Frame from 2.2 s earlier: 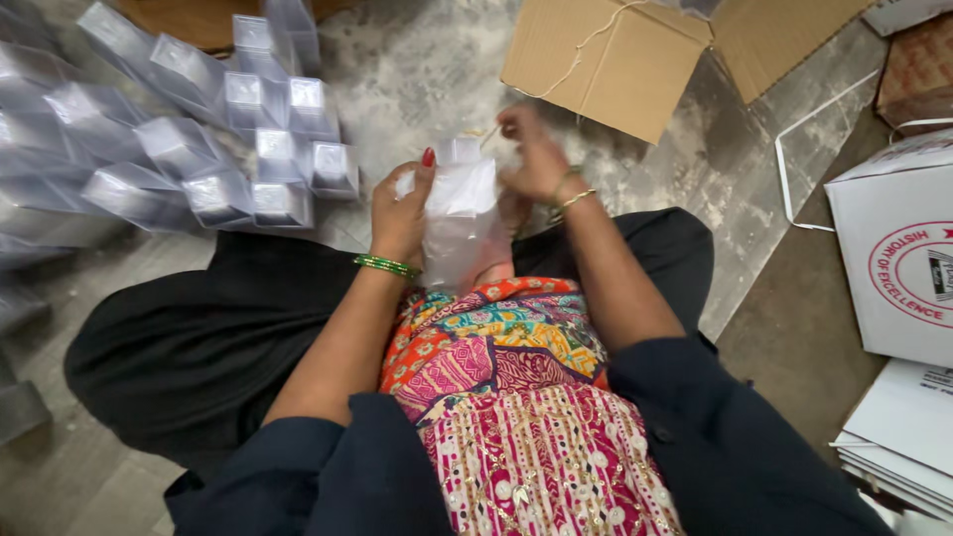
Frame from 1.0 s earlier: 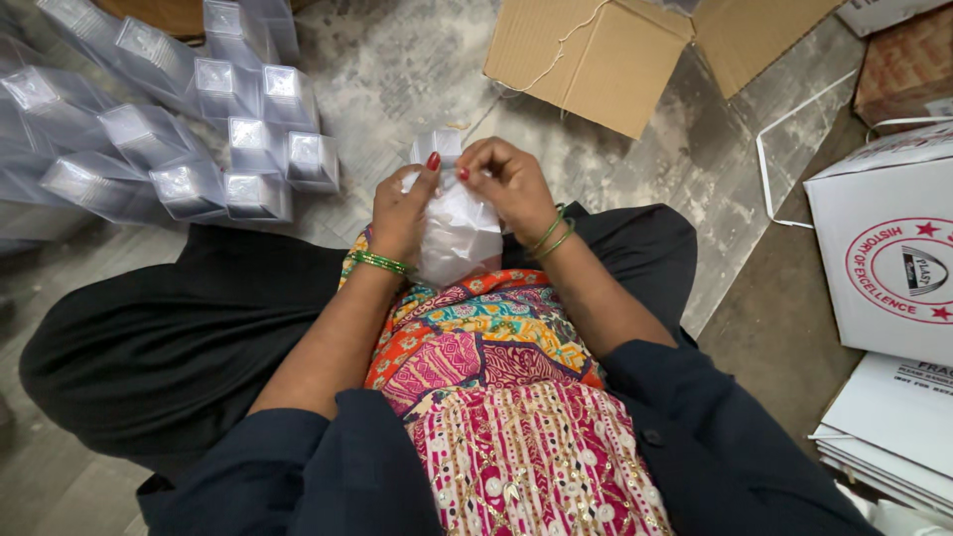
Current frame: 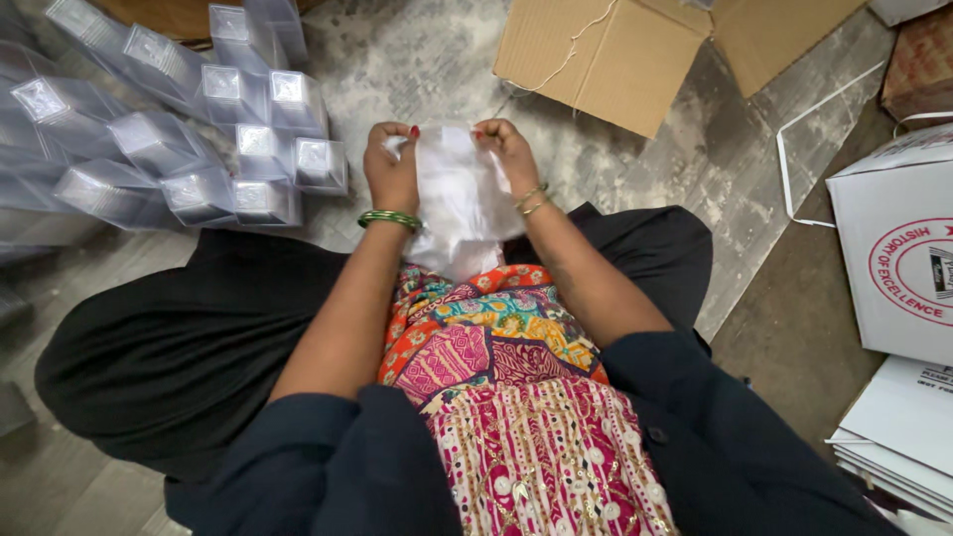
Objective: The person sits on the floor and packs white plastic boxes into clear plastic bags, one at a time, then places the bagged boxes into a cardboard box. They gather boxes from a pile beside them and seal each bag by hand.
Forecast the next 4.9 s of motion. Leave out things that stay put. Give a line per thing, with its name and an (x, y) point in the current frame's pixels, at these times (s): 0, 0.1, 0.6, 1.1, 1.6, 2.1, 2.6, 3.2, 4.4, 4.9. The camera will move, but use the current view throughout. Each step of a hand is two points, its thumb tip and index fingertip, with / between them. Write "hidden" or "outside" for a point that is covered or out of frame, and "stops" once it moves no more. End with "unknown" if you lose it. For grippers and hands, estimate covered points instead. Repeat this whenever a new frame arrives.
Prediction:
bunch of clear plastic bags: (454, 216) (448, 220) (459, 242) (464, 251) (455, 256) (429, 244) (443, 271) (456, 246) (457, 250) (454, 263)
stack of translucent plastic boxes: (451, 147) (451, 147) (440, 171) (433, 175) (448, 167) (442, 167) hidden hidden hidden hidden
stack of translucent plastic boxes: (277, 22) (277, 22) (277, 22) outside (456, 114) (497, 67) (451, 143) (462, 129) stops
left hand: (418, 132)/(409, 126) (408, 145)/(400, 135) (413, 188)/(400, 178) (414, 195)/(407, 166) (456, 208)/(432, 159) (435, 207)/(407, 158) (431, 190)/(408, 164) (445, 170)/(440, 148) (436, 183)/(443, 177) (450, 177)/(451, 208)
right hand: (477, 118)/(467, 110) (462, 124)/(457, 110) (446, 148)/(446, 139) (237, 43)/outside (453, 146)/(450, 85) (464, 121)/(484, 75) (458, 184)/(458, 111) (477, 169)/(483, 176) (486, 183)/(494, 183) (496, 195)/(493, 212)

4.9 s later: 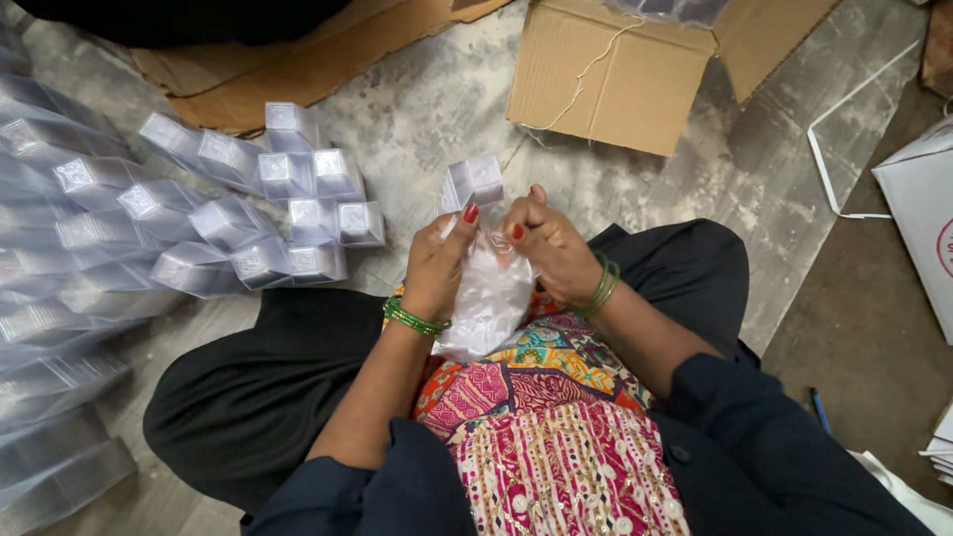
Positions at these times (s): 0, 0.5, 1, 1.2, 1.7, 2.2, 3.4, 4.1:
bunch of clear plastic bags: (484, 295) (484, 283) (469, 238) (475, 274) (468, 282) (467, 288) (492, 298) (499, 299)
stack of translucent plastic boxes: (474, 183) (474, 183) (474, 183) (481, 193) (487, 187) (497, 159) hidden hidden
left hand: (474, 215)/(477, 243) (464, 212)/(479, 231) (425, 173)/(425, 166) (431, 198)/(427, 199) (433, 224)/(418, 184) (447, 230)/(436, 184) (490, 248)/(487, 230) (493, 253)/(488, 239)
right hand: (517, 229)/(516, 243) (532, 222)/(528, 229) (500, 149)/(490, 144) (477, 183)/(478, 172) (449, 241)/(450, 193) (461, 224)/(478, 163) (470, 117)/(477, 78) (343, 183)/(332, 129)

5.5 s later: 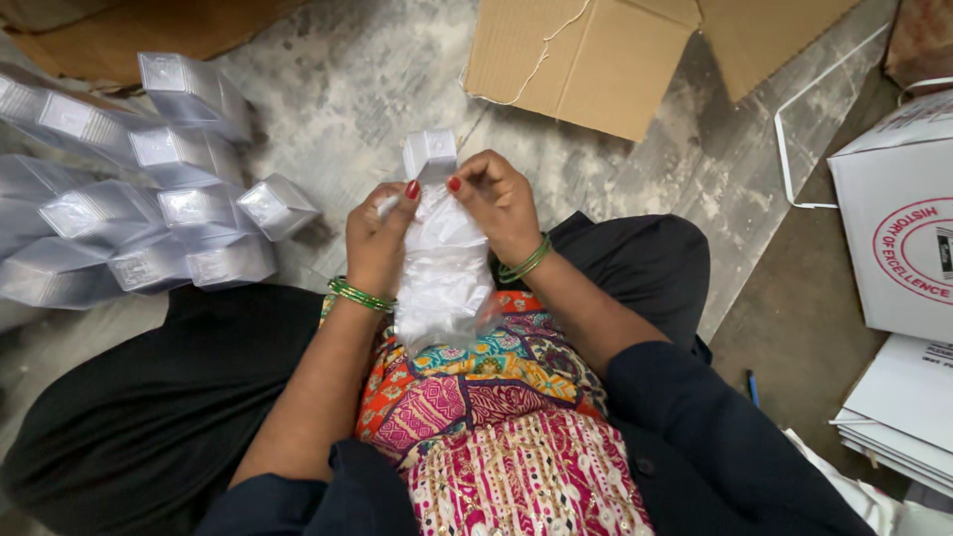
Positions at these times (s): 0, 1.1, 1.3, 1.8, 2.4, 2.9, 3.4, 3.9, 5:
bunch of clear plastic bags: (442, 268) (447, 238) (444, 251) (432, 252) (421, 272) (414, 270) (401, 273) (428, 290) (423, 297)
stack of translucent plastic boxes: (430, 156) (430, 156) (417, 156) (407, 167) (422, 173) (405, 195) (386, 219) hidden hidden
stack of translucent plastic boxes: (277, 207) (277, 207) (277, 207) (277, 207) (284, 205) (355, 147) (401, 159) (402, 178) (402, 178)
left hand: (414, 191)/(420, 192) (395, 160)/(396, 160) (381, 172)/(376, 175) (379, 182)/(370, 174) (391, 194)/(380, 178) (383, 190)/(365, 168) (352, 169)/(321, 154) (370, 221)/(373, 197) (381, 212)/(395, 227)
right hand: (457, 185)/(463, 189) (466, 119)/(459, 118) (429, 106)/(417, 110) (415, 111)/(412, 78) (290, 238)/(251, 165) (353, 196)/(324, 120) (435, 195)/(422, 121) (472, 240)/(465, 193) (465, 236)/(457, 216)

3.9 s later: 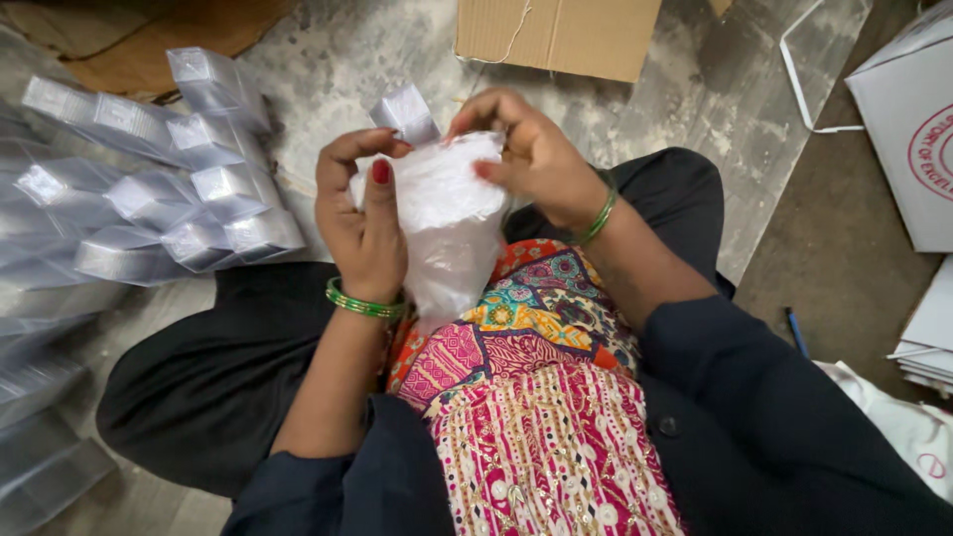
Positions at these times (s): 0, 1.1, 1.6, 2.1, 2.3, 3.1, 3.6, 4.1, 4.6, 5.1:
bunch of clear plastic bags: (444, 223) (443, 246) (439, 241) (411, 235) (419, 234) (427, 235) (431, 240) (439, 240) (443, 235) (416, 160)
stack of translucent plastic boxes: (405, 115) (405, 115) (418, 143) (417, 133) (414, 142) outside hidden hidden hidden hidden
stack of translucent plastic boxes: (216, 85) (216, 85) (216, 85) (216, 85) (216, 85) (216, 85) (216, 85) (216, 85) (350, 77) (390, 79)
left hand: (382, 158)/(383, 139) (395, 167)/(409, 181) (378, 152)/(377, 161) (362, 140)/(359, 139) (374, 137)/(370, 125) (395, 141)/(399, 140) (406, 149)/(407, 150) (443, 185)/(439, 179) (444, 151)/(437, 158) (380, 94)/(409, 87)
right hand: (478, 171)/(467, 131) (475, 184)/(466, 168) (441, 134)/(434, 122) (412, 184)/(401, 129) (403, 194)/(395, 157) outside outside (234, 113)/outside (360, 100)/(317, 26) (469, 100)/(456, 69)

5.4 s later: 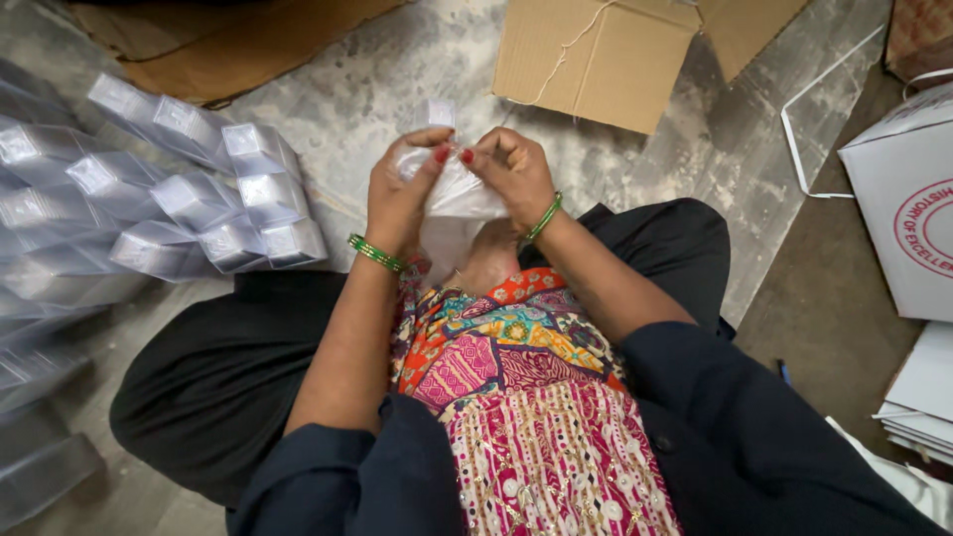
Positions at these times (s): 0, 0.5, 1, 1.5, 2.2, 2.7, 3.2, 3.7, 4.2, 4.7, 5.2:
bunch of clear plastic bags: (451, 197) (453, 203) (457, 200) (453, 236) (442, 240) (462, 260) (463, 255) (456, 253) (453, 256) (424, 248) (467, 238)
stack of translucent plastic boxes: (438, 115) (438, 115) (438, 115) (438, 115) (419, 147) (428, 158) (436, 168) (439, 164) (438, 167) hidden hidden
stack of translucent plastic boxes: (258, 149) (258, 149) (258, 149) (258, 149) (258, 149) (258, 149) (326, 133) (436, 91) (495, 71) (442, 145) (435, 126)
left hand: (436, 149)/(443, 139) (433, 150)/(436, 153) (431, 156)/(443, 160) (436, 174)/(445, 195) (390, 165)/(381, 170) (419, 191)/(408, 178) (418, 185)/(416, 181) (411, 187)/(407, 184) (410, 193)/(406, 185) (382, 178)/(372, 168) (439, 154)/(464, 150)
right hand: (467, 158)/(474, 161) (477, 140)/(484, 151) (488, 143)/(489, 153) (484, 204)/(481, 204) (438, 162)/(435, 146) (361, 144)/(352, 100) (364, 128)/(304, 124) (422, 129)/(425, 48) (472, 135)/(473, 73) (463, 181)/(458, 113) (492, 204)/(487, 183)

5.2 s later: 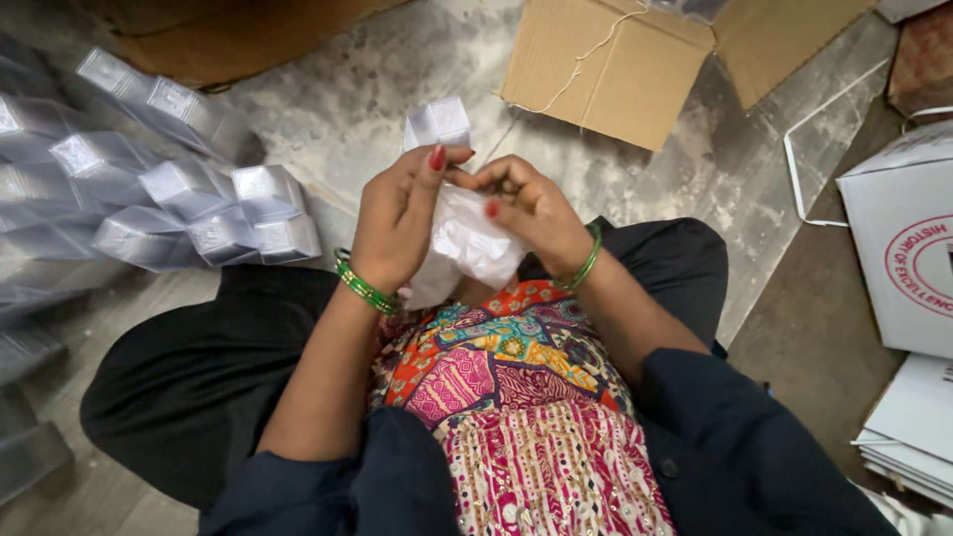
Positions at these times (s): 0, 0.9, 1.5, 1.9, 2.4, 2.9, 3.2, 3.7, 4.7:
bunch of clear plastic bags: (462, 243) (453, 243) (461, 246) (454, 266) (436, 214) (419, 249) (412, 249) (420, 233) (422, 255)
stack of translucent plastic boxes: (438, 125) (438, 125) (438, 125) (438, 125) (438, 125) (435, 144) (426, 160) (481, 118) hidden
left hand: (440, 158)/(465, 154) (438, 161)/(451, 177) (435, 160)/(448, 192) (426, 163)/(444, 188) (389, 131)/(382, 131) (391, 175)/(378, 179) (385, 178)/(369, 173) (401, 171)/(392, 171) (416, 202)/(399, 201)
right hand: (490, 210)/(486, 188) (480, 180)/(484, 180) (502, 169)/(500, 179) (485, 194)/(472, 211) (451, 99)/(453, 99) (451, 146)/(440, 104) (409, 211)/(415, 168) (437, 192)/(455, 170) unknown

